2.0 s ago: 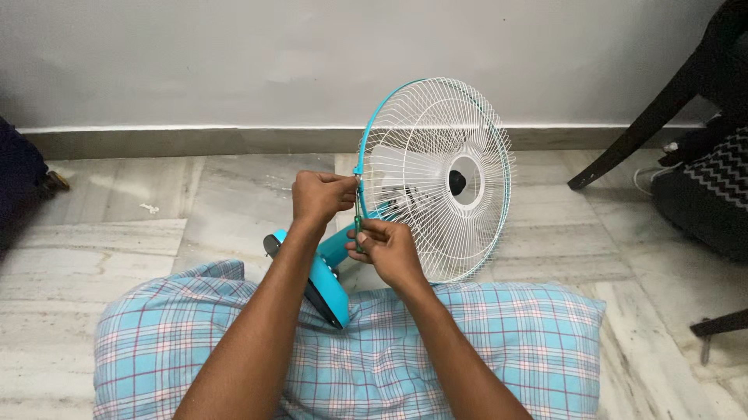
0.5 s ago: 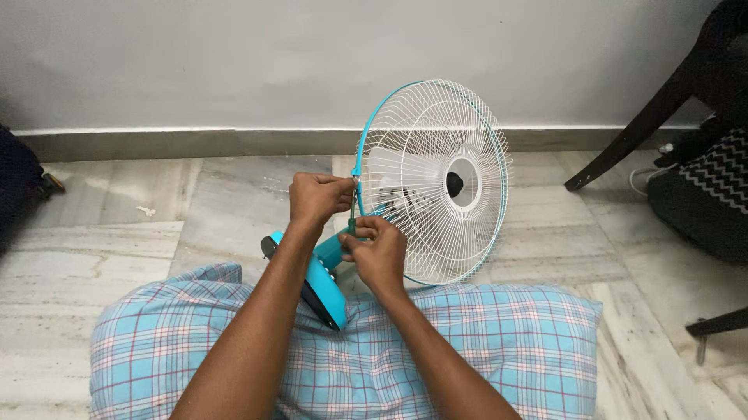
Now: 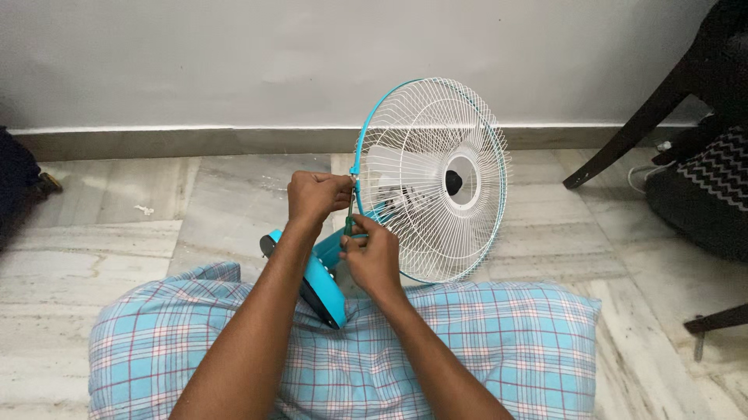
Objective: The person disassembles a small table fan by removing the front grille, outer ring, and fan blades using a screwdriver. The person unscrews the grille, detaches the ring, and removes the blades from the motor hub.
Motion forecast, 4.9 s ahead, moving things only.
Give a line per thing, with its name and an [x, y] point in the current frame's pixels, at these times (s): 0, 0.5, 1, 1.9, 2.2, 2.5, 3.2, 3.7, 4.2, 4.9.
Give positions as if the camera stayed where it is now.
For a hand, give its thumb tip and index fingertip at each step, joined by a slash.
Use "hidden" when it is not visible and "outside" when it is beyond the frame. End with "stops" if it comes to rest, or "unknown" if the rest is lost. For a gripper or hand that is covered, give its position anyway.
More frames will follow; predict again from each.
right hand: [344, 237]/[351, 216] [348, 236]/[361, 219] [355, 221]/[357, 222] stops

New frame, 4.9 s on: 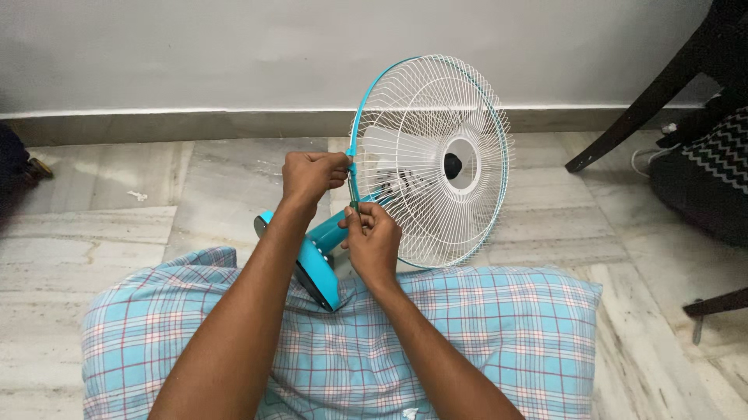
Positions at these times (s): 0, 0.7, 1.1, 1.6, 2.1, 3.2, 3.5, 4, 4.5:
right hand: [348, 209]/[350, 210] [346, 209]/[351, 209] [340, 212]/[348, 209] [352, 216]/[354, 206] [348, 215]/[355, 202] [352, 217]/[360, 204] [351, 217]/[358, 204] [348, 214]/[361, 202] [350, 209]/[354, 195]

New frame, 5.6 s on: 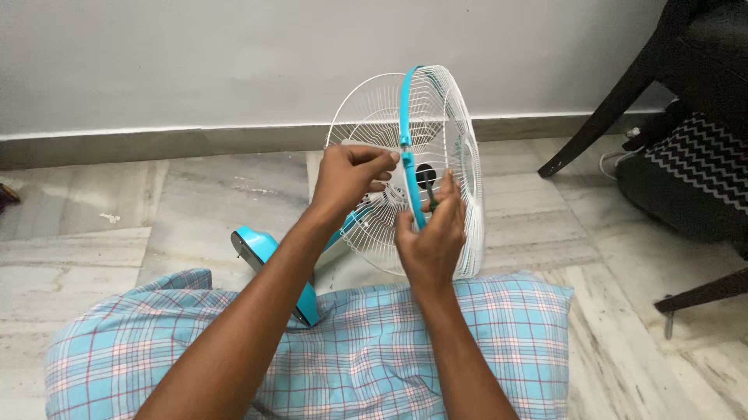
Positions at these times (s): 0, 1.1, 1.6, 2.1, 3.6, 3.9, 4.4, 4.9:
green-handled screwdriver: [431, 198] [481, 185] [442, 205] [475, 210] [256, 285] [248, 285] [240, 279] [236, 278]
teal plastic outer ring: [430, 170] [453, 161] [444, 171] [496, 161] [373, 215] [383, 203] stops
white wire front grille: [451, 173] [469, 165] [468, 177] [428, 178] stops
left hand: [392, 152]/[394, 155] [254, 176]/[231, 146] [430, 149]/[411, 156] [462, 133]/[445, 134] [218, 233]/[238, 245] [211, 237]/[232, 244] stops
right hand: [410, 213]/[449, 174] [451, 193]/[472, 192] [423, 211]/[449, 183] [440, 207]/[459, 220] [269, 321]/[260, 268] [254, 312]/[254, 282] [252, 307]/[249, 277] [248, 311]/[241, 278]

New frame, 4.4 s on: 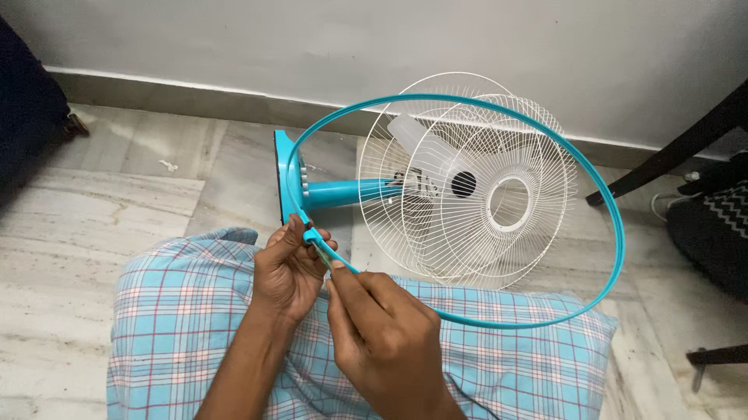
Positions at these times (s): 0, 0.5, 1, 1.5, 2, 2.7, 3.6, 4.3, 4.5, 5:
green-handled screwdriver: [327, 264] [322, 262] [326, 260] [356, 249] [360, 244] [365, 242] [371, 251] [367, 256] stops
teal plastic outer ring: [453, 211] [451, 211] [451, 210] [420, 163] [400, 147] [397, 145] [404, 145] [414, 148] stops
left hand: [290, 219]/[306, 226] [287, 219]/[304, 226] [289, 217]/[306, 225] [301, 214]/[314, 220] [309, 209]/[317, 215] [313, 211]/[317, 216] [318, 214]/[323, 216] [306, 212]/[319, 214] stops
right hand: [332, 292]/[337, 263] [326, 296]/[329, 263] [329, 289]/[332, 262] [365, 267]/[363, 232] [371, 253]/[366, 243] [380, 252]/[369, 239] [368, 260]/[369, 245] [365, 257]/[362, 249] [366, 253]/[363, 245] [360, 256]/[360, 244]

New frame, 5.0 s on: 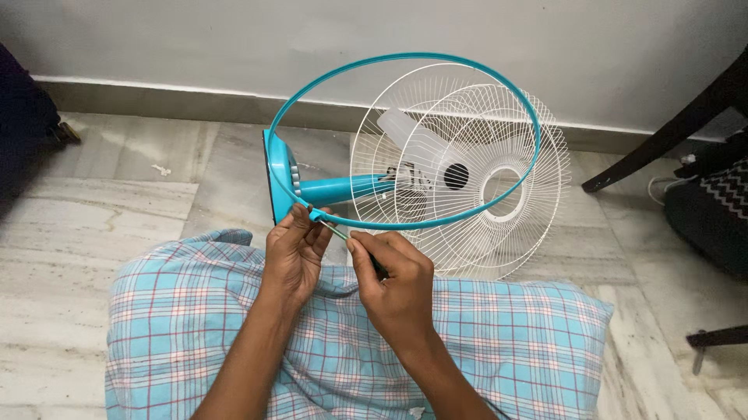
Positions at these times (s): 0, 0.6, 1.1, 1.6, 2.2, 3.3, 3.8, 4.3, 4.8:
green-handled screwdriver: [353, 241] [352, 240] [352, 243] [347, 240] [366, 246] [361, 244] [363, 243] stops
left hand: [300, 208]/[312, 208] [301, 209]/[312, 210] [301, 208]/[313, 208] [305, 209]/[314, 209] [312, 213]/[319, 215] [312, 214]/[319, 216] [319, 216]/[324, 217] stops
right hand: [351, 245]/[351, 234] [351, 244]/[350, 230] [351, 246]/[350, 230] [348, 252]/[346, 236] [360, 241]/[368, 231] [361, 243]/[361, 257] [363, 242]/[363, 241] [361, 247]/[361, 236] [365, 245]/[365, 241]

